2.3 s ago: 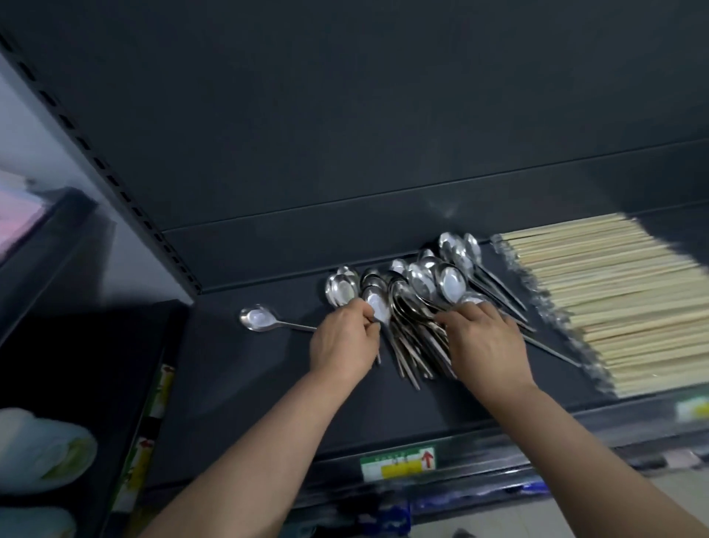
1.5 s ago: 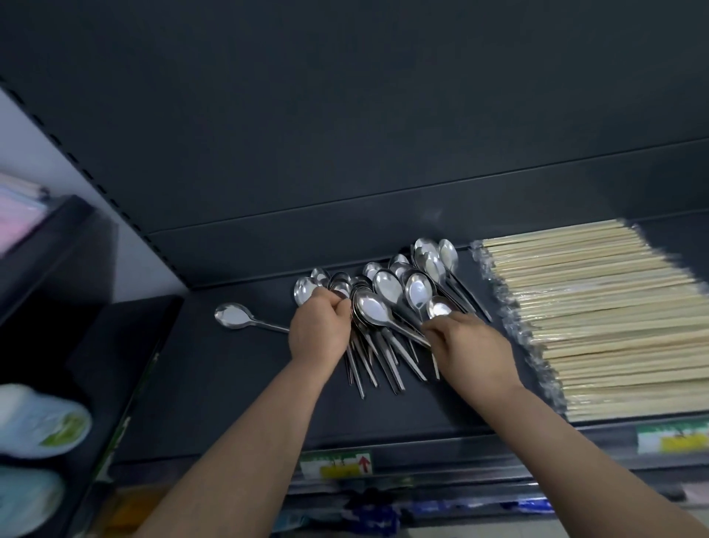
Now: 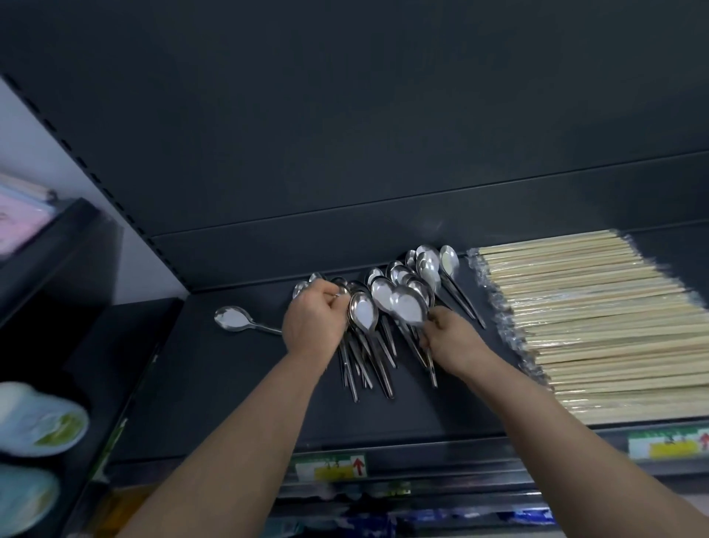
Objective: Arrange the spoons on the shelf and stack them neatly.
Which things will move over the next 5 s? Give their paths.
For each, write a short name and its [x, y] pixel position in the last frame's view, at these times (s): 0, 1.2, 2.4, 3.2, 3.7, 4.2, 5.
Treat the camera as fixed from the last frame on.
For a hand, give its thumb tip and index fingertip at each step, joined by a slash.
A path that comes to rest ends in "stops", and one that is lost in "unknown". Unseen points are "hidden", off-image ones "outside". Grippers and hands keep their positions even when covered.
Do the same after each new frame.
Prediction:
bunch of steel spoons: [417, 317] [380, 311] [234, 330] stops
left hand: [344, 290]/[338, 290] [359, 288]/[355, 292] [211, 323]/[201, 322] [322, 309]/[309, 300] [324, 304]/[326, 311] [340, 304]/[334, 297] [374, 294]/[371, 310]
right hand: [422, 320]/[419, 330] [382, 317]/[371, 319] [273, 358]/[265, 346] [397, 354]/[383, 341] [364, 321]/[365, 318] [431, 321]/[425, 305] [446, 321]/[439, 302]

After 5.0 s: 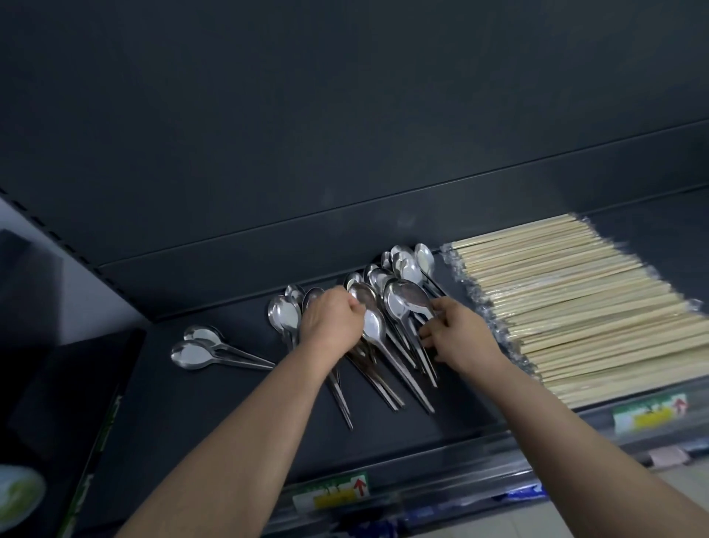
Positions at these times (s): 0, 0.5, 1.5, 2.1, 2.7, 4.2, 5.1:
bunch of steel spoons: [414, 310] [342, 335] [205, 362] stops
bunch of steel spoons: hidden hidden hidden hidden [343, 345] [387, 310] [321, 338]
left hand: [355, 302]/[355, 318] [311, 308]/[312, 313] [166, 354]/[163, 353] [276, 338]/[276, 334] [312, 325]/[315, 328] [328, 298]/[325, 301] [295, 318]/[296, 304]
right hand: [432, 321]/[422, 302] [363, 330]/[345, 337] [256, 389]/[243, 379] [341, 358]/[331, 351] [378, 347]/[366, 344] [397, 327]/[389, 316] [323, 350]/[309, 352]

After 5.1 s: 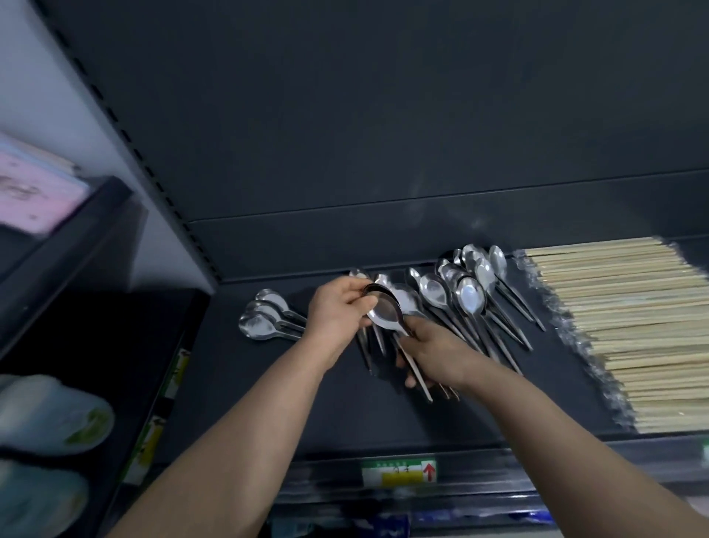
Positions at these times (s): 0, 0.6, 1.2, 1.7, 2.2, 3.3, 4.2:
bunch of steel spoons: [393, 322] [292, 331] [265, 341] stops
bunch of steel spoons: hidden hidden hidden hidden [358, 317] [392, 310] [475, 311]
left hand: [372, 299]/[373, 285] [262, 321]/[264, 325] [238, 324]/[236, 315] [338, 298]/[327, 287] [339, 299]/[340, 312] [376, 279]/[378, 282] [436, 310]/[416, 327]
right hand: [399, 333]/[386, 334] [321, 340]/[313, 339] [321, 361]/[302, 350] [411, 353]/[397, 341] [406, 330]/[396, 328] [419, 310]/[408, 302] [490, 323]/[484, 309]

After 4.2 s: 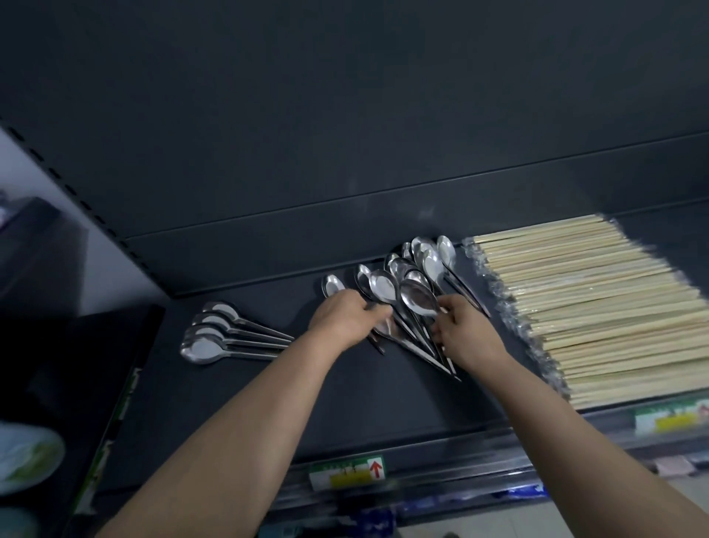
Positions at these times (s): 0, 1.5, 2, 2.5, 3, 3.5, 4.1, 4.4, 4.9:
bunch of steel spoons: [425, 304] [232, 359] [210, 362] stops
bunch of steel spoons: hidden hidden hidden [424, 302] [424, 302] [426, 294] [417, 275] [412, 274] [370, 287]
left hand: [384, 307]/[365, 325] [199, 343]/[199, 334] [366, 315]/[366, 317] [408, 302]/[392, 314] [384, 318]/[377, 309] [381, 312]/[376, 301] [420, 289]/[415, 280] [422, 277]/[404, 282] [373, 279]/[372, 280]
right hand: [437, 315]/[433, 301] [285, 376]/[269, 369] [428, 330]/[416, 324] [439, 310]/[453, 295] [427, 311]/[440, 295] [446, 303]/[449, 302] [436, 281]/[428, 280] [429, 280]/[419, 278] [389, 297]/[387, 285]

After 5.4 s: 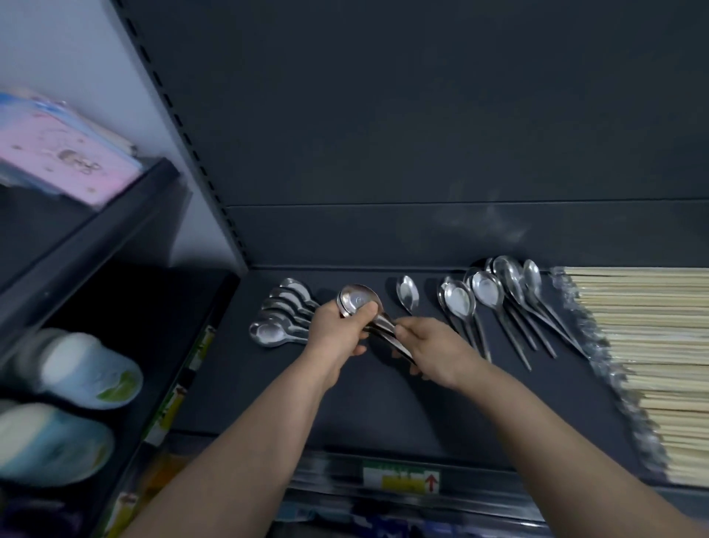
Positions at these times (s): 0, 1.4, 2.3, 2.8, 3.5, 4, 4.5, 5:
bunch of steel spoons: [371, 313] [273, 345] [273, 345] [273, 345] hidden hidden hidden hidden
bunch of steel spoons: hidden [444, 313] [466, 306] [464, 308] [356, 332] [275, 352] [287, 356] [310, 350]
left hand: [373, 302]/[372, 304] [341, 316]/[340, 304] [443, 299]/[448, 295] [440, 294]/[434, 305] [331, 318]/[336, 322] [261, 336]/[257, 328] [285, 300]/[279, 281] [356, 300]/[362, 284]
right hand: [394, 324]/[385, 339] [382, 364]/[380, 358] [482, 322]/[486, 319] [481, 338]/[489, 318] [386, 345]/[376, 339] [304, 366]/[306, 321] [322, 344]/[331, 306] [401, 345]/[395, 303]

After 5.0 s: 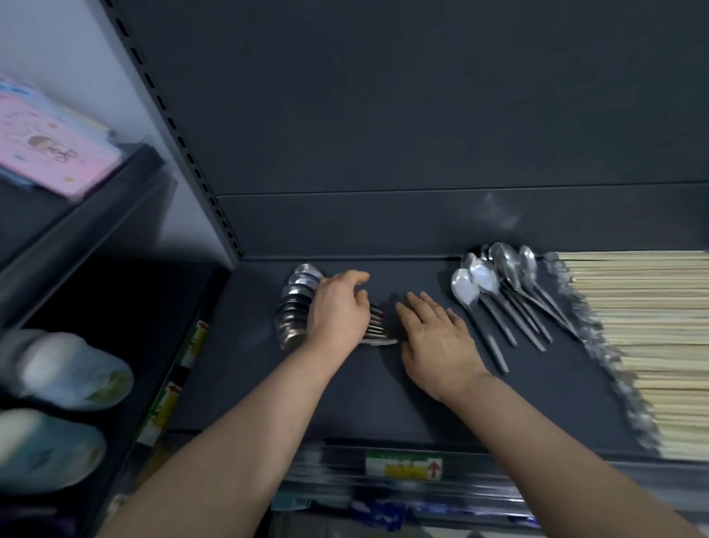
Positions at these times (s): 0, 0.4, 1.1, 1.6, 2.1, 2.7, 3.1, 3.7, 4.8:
bunch of steel spoons: [493, 287] [493, 287] [540, 274] [547, 268] [508, 279] [410, 307] [345, 333] [313, 354] [314, 343]
left hand: [358, 290]/[364, 273] [471, 291]/[450, 290] [506, 257]/[503, 265] [462, 273]/[475, 279] [479, 266]/[486, 267] [386, 281]/[384, 280] [324, 314]/[326, 321] [299, 354]/[282, 351] [439, 317]/[436, 308]
right hand: [406, 334]/[398, 292] [549, 324]/[525, 298] [579, 292]/[563, 281] [569, 286]/[558, 279] [539, 290]/[516, 283] [414, 322]/[412, 306] [359, 338]/[362, 322] [330, 370]/[343, 358] [487, 359]/[492, 343]

